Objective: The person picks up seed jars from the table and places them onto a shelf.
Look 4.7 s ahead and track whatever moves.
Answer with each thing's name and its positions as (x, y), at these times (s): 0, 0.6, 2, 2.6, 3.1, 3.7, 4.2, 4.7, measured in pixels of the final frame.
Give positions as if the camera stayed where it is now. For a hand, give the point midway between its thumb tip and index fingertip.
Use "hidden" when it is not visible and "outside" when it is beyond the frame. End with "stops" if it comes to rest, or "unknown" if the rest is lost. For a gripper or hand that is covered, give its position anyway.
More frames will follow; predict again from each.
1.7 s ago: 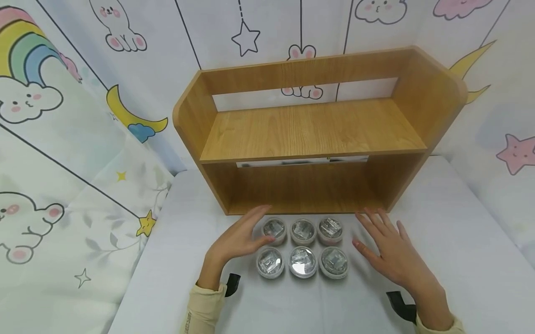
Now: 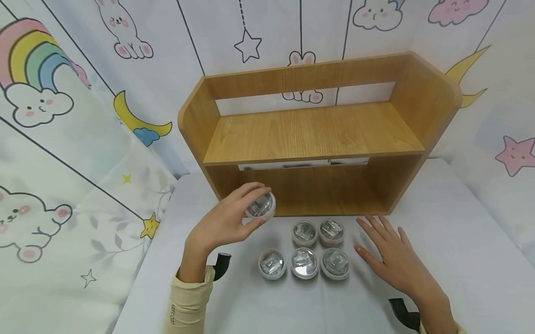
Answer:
seed jar with yellow label: (261, 205) (251, 166) (246, 128) stops
left hand: (269, 208) (261, 166) (253, 120) (254, 119) (253, 116) (248, 147) (243, 194) (245, 222)

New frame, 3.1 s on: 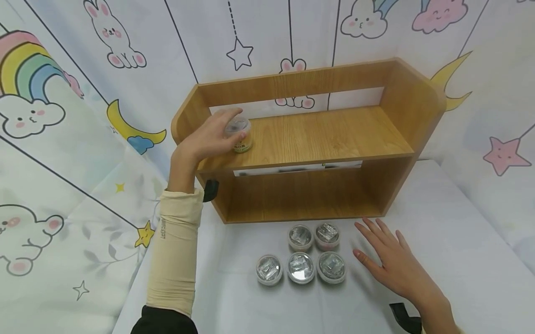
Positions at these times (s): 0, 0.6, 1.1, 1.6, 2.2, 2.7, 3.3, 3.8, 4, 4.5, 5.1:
left hand: (246, 122) (241, 153) (237, 199) (239, 227) (241, 245) (244, 248) (245, 247) unknown
right hand: (356, 238) (352, 235) (350, 235) (351, 235) (351, 235) (349, 232) (338, 226) (328, 230) (327, 231) (323, 234) (324, 236)

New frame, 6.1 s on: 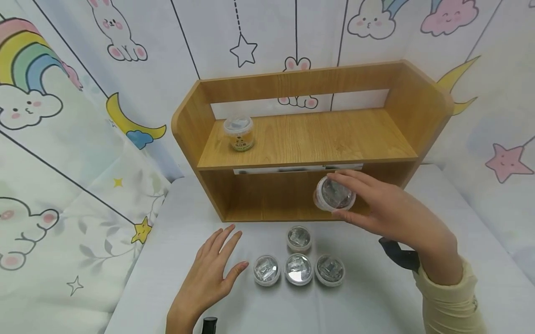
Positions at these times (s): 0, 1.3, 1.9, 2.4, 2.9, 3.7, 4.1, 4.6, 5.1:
seed jar with red label: (334, 193) (303, 122) (295, 129) stops
right hand: (336, 200) (301, 119) (293, 124) (293, 122) (293, 122) (308, 115) (325, 128) (345, 156) (359, 197)

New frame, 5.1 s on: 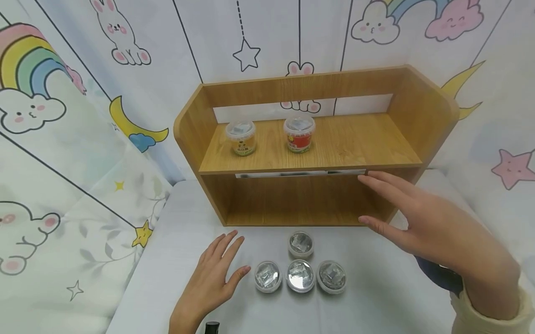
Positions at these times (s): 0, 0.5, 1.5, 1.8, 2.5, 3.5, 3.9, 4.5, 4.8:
right hand: (363, 204) (362, 229) (371, 259) (371, 260) (370, 260) (370, 262) stops

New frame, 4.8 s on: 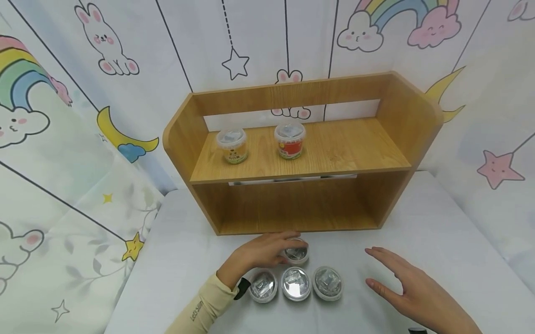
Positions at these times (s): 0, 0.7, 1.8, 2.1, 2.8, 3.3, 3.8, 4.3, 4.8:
seed jar with yellow label: (296, 251) (294, 253) (295, 253) (292, 253) (309, 230) (335, 206) (356, 170) (362, 136) (359, 131)
left hand: (299, 257) (298, 257) (301, 257) (298, 254) (313, 235) (337, 211) (359, 172) (367, 135) (367, 129)
right hand: (367, 267) (367, 268) (370, 270) (369, 270) (370, 271) (371, 273) (374, 274) stops

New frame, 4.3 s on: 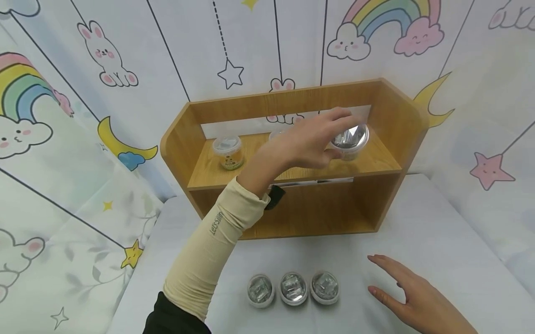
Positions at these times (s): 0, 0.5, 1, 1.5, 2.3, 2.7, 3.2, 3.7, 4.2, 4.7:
left hand: (355, 139) (356, 133) (360, 136) (360, 136) (355, 136) (355, 143) (344, 170) (316, 204) (281, 233) (258, 252)

